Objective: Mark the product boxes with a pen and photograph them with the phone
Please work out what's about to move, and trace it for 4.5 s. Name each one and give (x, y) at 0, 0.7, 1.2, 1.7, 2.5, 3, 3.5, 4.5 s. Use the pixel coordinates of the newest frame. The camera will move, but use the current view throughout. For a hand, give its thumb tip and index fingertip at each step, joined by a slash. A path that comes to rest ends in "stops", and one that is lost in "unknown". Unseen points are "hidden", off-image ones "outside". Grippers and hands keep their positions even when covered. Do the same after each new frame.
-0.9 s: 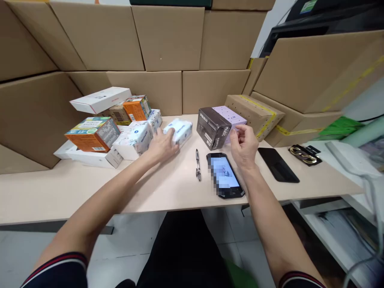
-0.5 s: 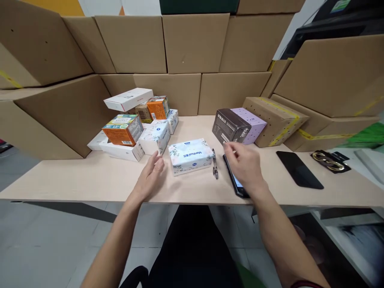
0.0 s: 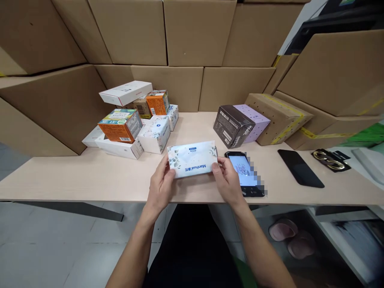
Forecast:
white and blue floral tissue pack: (193, 159) (191, 166) (189, 168) (188, 173) (181, 171) (192, 155) (194, 159) (192, 158)
black and clear pen: (213, 162) (213, 162) (213, 162) (213, 162) (213, 162) (229, 165) (258, 169) (238, 140)
left hand: (172, 167)/(171, 153) (161, 166)/(165, 157) (152, 171)/(160, 163) (152, 167)/(163, 179) (182, 191)/(155, 159) (196, 175)/(186, 151) (195, 179)/(184, 152) (202, 175)/(193, 156)
right hand: (214, 163)/(212, 159) (216, 168)/(212, 170) (218, 177)/(211, 165) (215, 175)/(210, 172) (218, 168)/(210, 158) (213, 167)/(205, 159) (246, 157)/(252, 158) (205, 140)/(205, 149)

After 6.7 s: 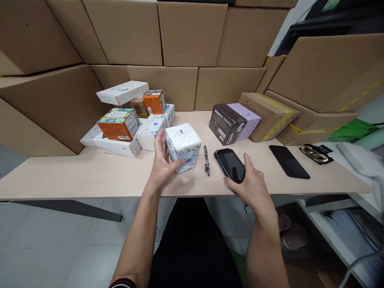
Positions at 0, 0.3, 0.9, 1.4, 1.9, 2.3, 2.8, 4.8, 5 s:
white and blue floral tissue pack: (183, 147) (169, 142) (169, 142) (169, 142) (169, 142) (169, 142) (169, 142) (251, 122) (271, 100)
rugged black smartphone: (231, 166) (231, 164) (193, 173) (185, 171) (195, 159) (194, 157) (194, 157) (235, 171) (235, 171)
left hand: (186, 158)/(163, 128) (172, 163)/(152, 143) (174, 170)/(193, 162) (174, 157)/(191, 146) (183, 147)/(198, 133) (181, 146)/(195, 133) (180, 147)/(197, 137) (182, 160)/(174, 138) (164, 151)/(151, 132)
right hand: (227, 175)/(245, 153) (220, 180)/(251, 154) (185, 186)/(219, 160) (183, 184)/(218, 157) (193, 176)/(231, 137) (192, 174)/(226, 136) (191, 175)/(224, 138) (245, 142)/(297, 113) (255, 118)/(309, 90)

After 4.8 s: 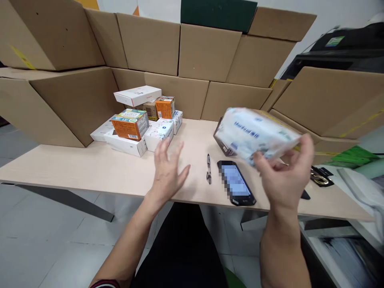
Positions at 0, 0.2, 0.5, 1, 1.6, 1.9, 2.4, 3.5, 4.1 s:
white and blue floral tissue pack: (257, 136) (276, 118) (265, 121) stops
white and blue floral tissue pack: (160, 134) (160, 134) (162, 131) (177, 139) (189, 160) (186, 157) (185, 160) (185, 158) (183, 164)
left hand: (187, 164)/(182, 142) (170, 154)/(160, 135) (166, 147)/(158, 132) (166, 153)/(168, 141) (164, 163)/(163, 152) (169, 168)/(163, 156) (160, 163)/(162, 159) (166, 167)/(163, 159) (166, 178)/(161, 159)
right hand: (250, 155)/(300, 133) (259, 133)/(312, 113) (256, 139)/(282, 128) (260, 142)/(262, 135) (198, 168)/(209, 153) (204, 172)/(207, 165) (207, 171)/(207, 163) (202, 173)/(205, 161) (210, 172)/(204, 171)

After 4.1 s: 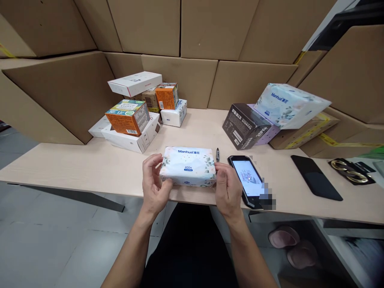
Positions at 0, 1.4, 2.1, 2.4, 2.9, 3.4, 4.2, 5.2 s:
black and clear pen: (218, 156) (235, 163) (239, 164) (234, 162) (229, 159) (227, 159) (222, 171) (217, 175)
left hand: (170, 178)/(162, 158) (187, 180)/(194, 172) (197, 176)/(201, 167) (197, 176)/(202, 167) (197, 176)/(202, 166) (197, 176)/(201, 167) (195, 174)/(199, 166) (198, 197)/(211, 195)
right hand: (221, 172)/(213, 170) (226, 169)/(232, 156) (213, 156)/(213, 157) (212, 155)/(208, 162) (210, 154)/(206, 161) (209, 154)/(206, 161) (225, 171)/(218, 155) (240, 187)/(260, 169)

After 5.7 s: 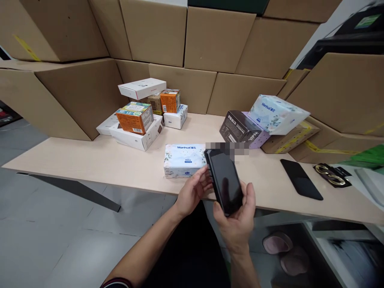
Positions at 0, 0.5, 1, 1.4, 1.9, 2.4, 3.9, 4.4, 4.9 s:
white and blue floral tissue pack: (185, 160) (185, 160) (185, 160) (185, 160) (185, 160) (185, 160) (186, 140) (211, 131) (220, 131)
rugged black smartphone: (225, 181) (206, 182) (205, 182) (205, 181) (204, 181) (226, 177) (239, 177) stops
left hand: (199, 173)/(213, 168) (192, 172)/(213, 170) stops
right hand: (214, 200)/(247, 183) (197, 199)/(227, 188) (197, 198)/(224, 189) (196, 197)/(223, 188) (195, 197)/(223, 189) (211, 193)/(245, 186) (194, 137)/(194, 129) (209, 133)/(215, 127) (202, 165)/(199, 159)

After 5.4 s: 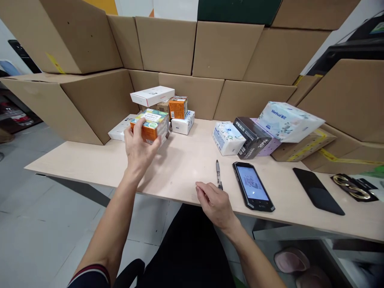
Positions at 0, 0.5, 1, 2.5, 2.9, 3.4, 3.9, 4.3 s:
black and clear pen: (218, 174) (218, 174) (218, 174) (218, 174) (218, 174) (218, 174) (218, 167) (225, 170)
large orange box with colorful print: (150, 126) (195, 168) (192, 164) (187, 159) (191, 164) (191, 165) (196, 167) (198, 165)
left hand: (160, 140)/(146, 119) (196, 186)/(191, 165) (188, 176)/(180, 154) (182, 168)/(176, 150) (180, 164)/(176, 152) (173, 159)/(174, 149) (188, 177)/(190, 162) (192, 176)/(190, 160)
right hand: (200, 188)/(194, 186) (204, 185)/(200, 187) (208, 185)/(204, 186) (205, 184)/(202, 186) (206, 185)/(202, 187) (212, 184)/(209, 184) (219, 177)/(214, 166) (225, 174)/(221, 166)

